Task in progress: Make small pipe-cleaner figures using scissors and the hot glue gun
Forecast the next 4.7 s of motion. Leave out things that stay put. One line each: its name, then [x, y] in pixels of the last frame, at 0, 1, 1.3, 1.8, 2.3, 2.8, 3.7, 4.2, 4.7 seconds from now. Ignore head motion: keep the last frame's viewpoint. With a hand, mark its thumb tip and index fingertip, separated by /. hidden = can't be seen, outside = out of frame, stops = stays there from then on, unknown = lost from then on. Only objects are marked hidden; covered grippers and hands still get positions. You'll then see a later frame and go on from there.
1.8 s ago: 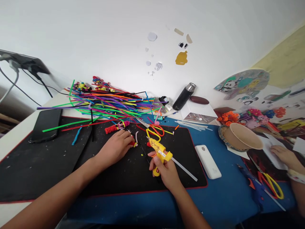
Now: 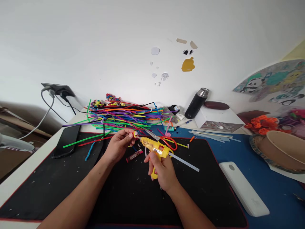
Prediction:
right hand: [151, 151]/[145, 163] [150, 151]/[147, 164] [150, 151]/[148, 164] [149, 152]/[148, 166] [149, 153]/[149, 167] [150, 152]/[149, 167] [149, 152]/[148, 167] [149, 152]/[148, 166] [153, 148]/[146, 156]

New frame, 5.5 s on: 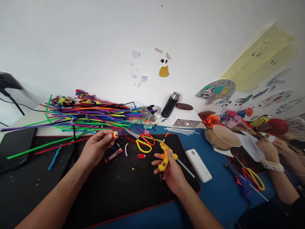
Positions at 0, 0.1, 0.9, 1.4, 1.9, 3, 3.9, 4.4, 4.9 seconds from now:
yellow hot glue gun: [166, 155] [166, 156] [162, 160] stops
small red pipe-cleaner figure with yellow face: [115, 135] [115, 135] [118, 137] [118, 137] [118, 137] [119, 138] [124, 144] stops
tiny yellow-green pipe-cleaner snippet: [133, 169] [133, 169] [133, 169] [133, 169] hidden [122, 163] [127, 143] stops
left hand: [114, 135]/[114, 134] [113, 135]/[113, 134] [116, 136]/[116, 135] [117, 136]/[117, 135] [117, 137]/[117, 136] [117, 137]/[118, 136] [123, 142]/[124, 142] stops
right hand: [168, 149]/[155, 155] [169, 150]/[155, 157] [145, 173]/[146, 176] [126, 173]/[125, 172] [126, 169]/[124, 170] [124, 164]/[123, 164] [130, 146]/[128, 147] stops

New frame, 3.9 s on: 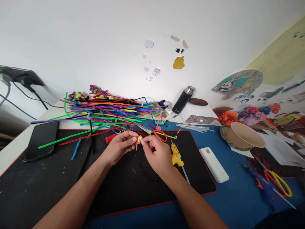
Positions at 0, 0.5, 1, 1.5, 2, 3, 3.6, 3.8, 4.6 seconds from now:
right hand: [144, 142]/[143, 143] [144, 142]/[142, 143] [144, 143]/[142, 143] [144, 143]/[142, 143] [145, 143]/[142, 144] [142, 149]/[139, 140] [143, 149]/[139, 141] [144, 149]/[141, 140] [141, 150]/[138, 140]

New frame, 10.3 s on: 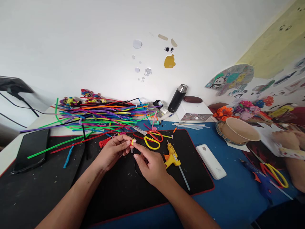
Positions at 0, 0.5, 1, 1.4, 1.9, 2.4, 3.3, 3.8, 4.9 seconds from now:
small red pipe-cleaner figure with yellow face: [132, 142] [133, 143] [132, 141] [132, 141] [133, 142] [133, 142] [130, 136] [136, 142] [134, 145]
left hand: [132, 142]/[132, 141] [132, 142]/[132, 141] [131, 141]/[131, 140] [132, 141]/[132, 141] [131, 141]/[131, 141] [132, 142]/[132, 141] [130, 138]/[127, 135] [134, 143]/[132, 141] [136, 145]/[135, 142]
right hand: [136, 155]/[132, 144] [137, 156]/[133, 144] [137, 156]/[133, 145] [136, 157]/[132, 145] [136, 156]/[133, 144] [136, 156]/[133, 144] [139, 140]/[136, 133] [138, 141]/[135, 138] [138, 142]/[132, 141]

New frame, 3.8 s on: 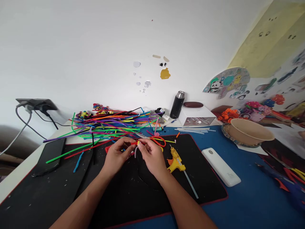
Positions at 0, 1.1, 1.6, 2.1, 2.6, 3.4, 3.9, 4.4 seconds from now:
left hand: [136, 145]/[134, 143] [137, 147]/[137, 145] [136, 144]/[134, 142] [136, 146]/[134, 145] [136, 144]/[135, 148] [134, 145]/[133, 152] [134, 147]/[135, 146] [135, 147]/[135, 152]
right hand: [139, 143]/[137, 141] [139, 144]/[134, 144] [137, 146]/[136, 142] [137, 147]/[135, 144] [136, 148]/[134, 145] [134, 150]/[130, 151] [138, 146]/[135, 144] [136, 148]/[133, 146]

